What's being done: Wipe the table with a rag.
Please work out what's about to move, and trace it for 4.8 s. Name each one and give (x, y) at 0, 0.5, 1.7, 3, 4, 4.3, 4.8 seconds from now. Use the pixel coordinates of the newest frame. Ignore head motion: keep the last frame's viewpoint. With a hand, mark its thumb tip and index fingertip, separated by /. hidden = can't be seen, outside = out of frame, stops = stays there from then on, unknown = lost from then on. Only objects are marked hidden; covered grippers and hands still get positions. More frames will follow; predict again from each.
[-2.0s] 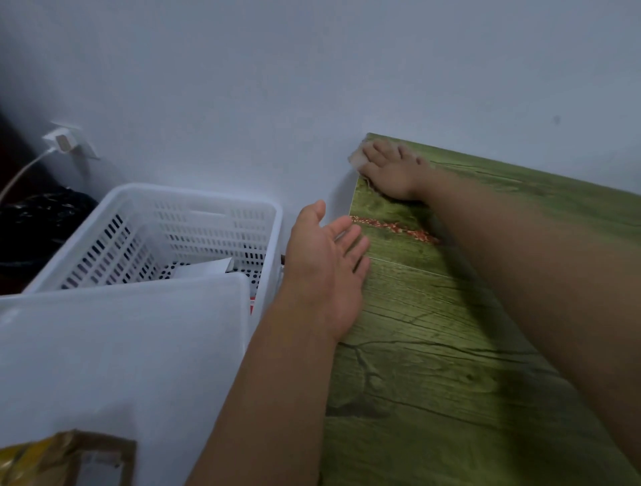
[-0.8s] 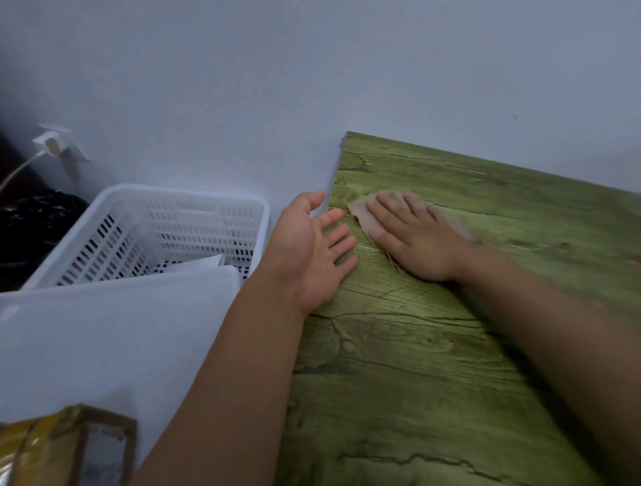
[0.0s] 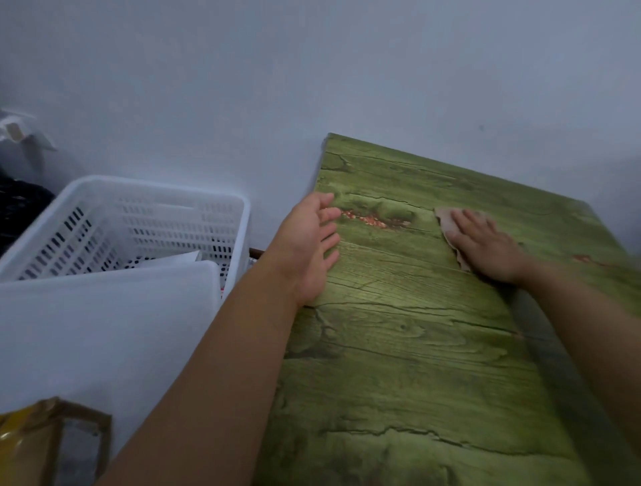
pinkish-beige rag: (463, 233) (466, 237) (461, 192) (516, 276) (514, 205) (537, 203) (549, 213)
left hand: (334, 199)/(341, 210) (397, 240)/(382, 218) (406, 233)/(379, 201) (411, 234)/(382, 203) (414, 235)/(376, 207) (414, 235)/(378, 205) (409, 233)/(380, 204)
right hand: (449, 224)/(451, 208) (450, 233)/(457, 212) (442, 185)/(445, 171) (506, 288)/(486, 246) (500, 204)/(503, 188) (519, 194)/(524, 188) (535, 206)/(534, 198)

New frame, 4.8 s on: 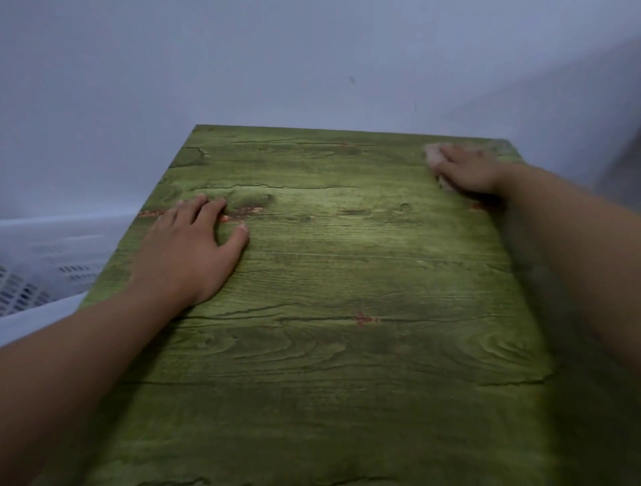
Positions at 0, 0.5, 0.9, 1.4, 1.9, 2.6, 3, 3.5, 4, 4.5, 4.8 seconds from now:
pinkish-beige rag: (451, 162) (454, 186) (498, 211) (468, 243) (536, 284) (301, 421) outside outside outside outside outside
left hand: (244, 222)/(221, 194) (244, 224)/(221, 196) (244, 223)/(221, 195) (219, 219)/(207, 255) (235, 248)/(214, 269) outside outside outside outside outside outside
right hand: (428, 157)/(437, 149) (439, 185)/(447, 165) (476, 210)/(487, 188) (443, 245)/(450, 215) (500, 282)/(518, 249) (225, 466)/(259, 365) outside outside outside outside outside/(333, 429)

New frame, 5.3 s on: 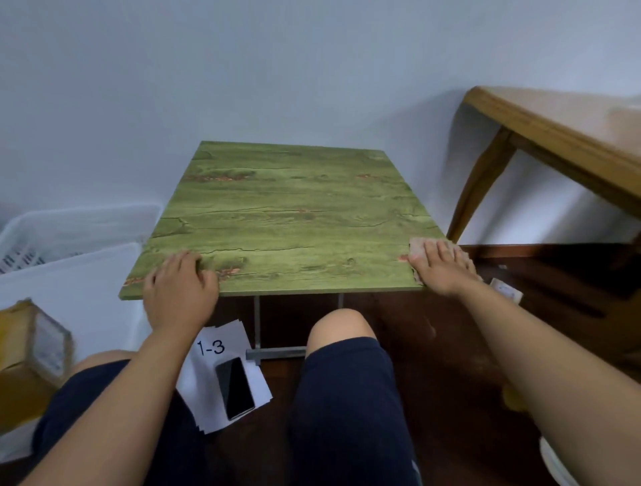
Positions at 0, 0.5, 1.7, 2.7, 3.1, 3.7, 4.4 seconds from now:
pinkish-beige rag: (433, 257) (358, 254) (128, 287) (192, 220) (180, 222) (196, 249) (198, 244)
left hand: (201, 273)/(196, 262) (198, 271)/(204, 269) (73, 271)/(97, 277) (179, 190)/(181, 201) (166, 189)/(169, 191) (159, 229)/(163, 227) (152, 230)/(167, 229)
right hand: (412, 254)/(428, 240) (334, 257)/(347, 236) (113, 275)/(99, 284) (186, 215)/(203, 203) (199, 225)/(192, 223) (231, 229)/(228, 234) (224, 226)/(219, 229)

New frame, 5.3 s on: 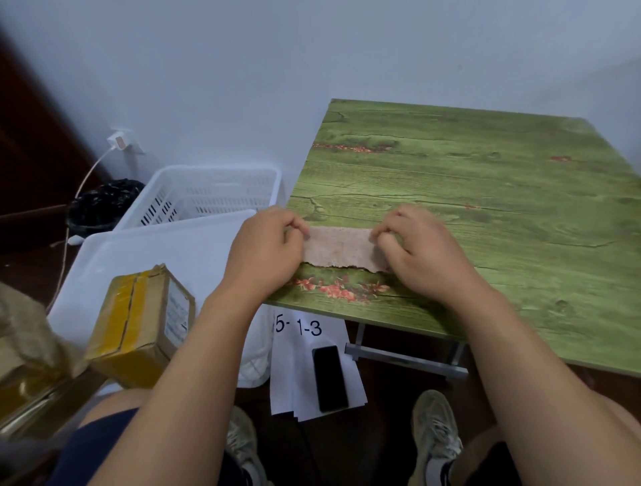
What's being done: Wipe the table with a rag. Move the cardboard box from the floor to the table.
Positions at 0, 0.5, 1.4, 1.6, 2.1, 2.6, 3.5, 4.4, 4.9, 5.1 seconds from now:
pinkish-beige rag: (339, 248) (348, 248) (348, 230) (342, 243) (334, 242) (329, 231) (329, 238) (195, 356) (212, 375) (238, 347)
left hand: (287, 229)/(308, 233) (327, 242)/(334, 211) (337, 218)/(335, 222) (339, 221)/(344, 215) (329, 210)/(331, 226) (310, 213)/(322, 213) (320, 216)/(329, 206) (172, 240)/(185, 233) (174, 245)/(180, 246) (175, 247)/(174, 244)
right hand: (380, 229)/(372, 236) (371, 233)/(374, 227) (365, 211)/(373, 184) (348, 221)/(354, 213) (345, 222)/(350, 199) (348, 231)/(340, 225) (333, 229)/(334, 221) (196, 353)/(205, 345) (220, 354)/(215, 358) (250, 328)/(245, 332)

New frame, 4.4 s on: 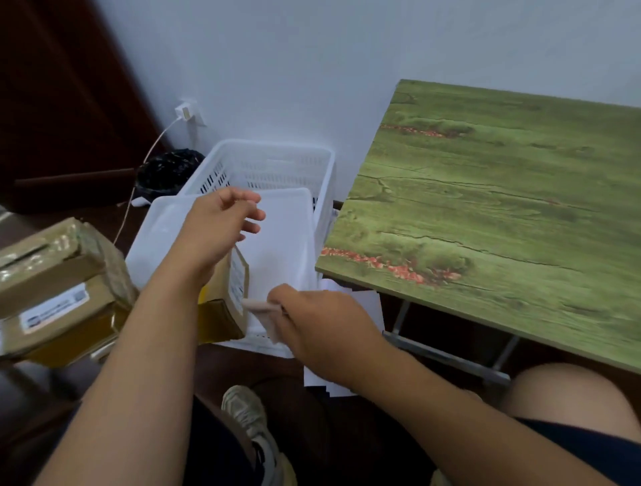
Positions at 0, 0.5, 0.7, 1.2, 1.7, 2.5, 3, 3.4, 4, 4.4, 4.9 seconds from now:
pinkish-beige rag: (265, 315) (270, 338) (295, 317) (293, 303) (284, 304) (299, 304) stops
small cardboard box with clear tape: (48, 263) (48, 263) (48, 263) (48, 263) (48, 263) (48, 263) (37, 263) (33, 263) (10, 170) (224, 91) (442, 130)
larger cardboard box with yellow tape and white label: (68, 321) (68, 321) (68, 321) (68, 321) (68, 321) (68, 321) (73, 317) (71, 315) (51, 246) (237, 182) (415, 209)
left hand: (251, 205)/(262, 200) (248, 211)/(252, 213) (247, 212)/(243, 211) (230, 242)/(214, 229) (239, 262)/(213, 229) outside outside outside outside (166, 62)/(168, 75) (421, 90)/(395, 102)
right hand: (271, 311)/(276, 306) (274, 319)/(269, 322) (302, 300)/(297, 303) (297, 299)/(299, 283) (264, 304)/(266, 286) (141, 322)/(153, 283) (66, 247)/(103, 248) (54, 250)/(80, 259) (81, 210)/(93, 193) (266, 163)/(279, 125) (504, 159)/(497, 159)

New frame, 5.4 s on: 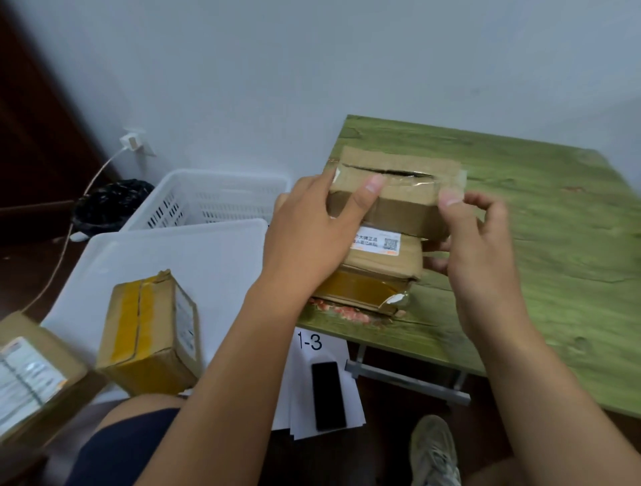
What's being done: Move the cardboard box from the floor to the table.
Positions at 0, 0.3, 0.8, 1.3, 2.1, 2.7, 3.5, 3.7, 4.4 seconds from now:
small cardboard box with clear tape: (397, 190) (422, 189) (507, 184) (478, 226) (491, 218) (501, 216) (545, 217) stops
larger cardboard box with yellow tape and white label: (363, 259) (365, 247) (367, 231) (372, 230) (372, 230) (372, 230) (351, 187) (355, 182) (401, 180)
left hand: (379, 171)/(358, 173) (373, 211)/(363, 177) (368, 213)/(348, 180) (443, 245)/(375, 187) (439, 256)/(375, 196) (426, 255)/(368, 191) (375, 200)/(319, 160) (369, 193)/(316, 159) (345, 192)/(364, 196)
right hand: (447, 190)/(452, 188) (464, 177)/(436, 184) (502, 222)/(528, 172) (493, 231)/(508, 201) (452, 244)/(452, 185) (480, 241)/(493, 229) (388, 263)/(402, 233) (408, 261)/(430, 224) (426, 213)/(446, 189)

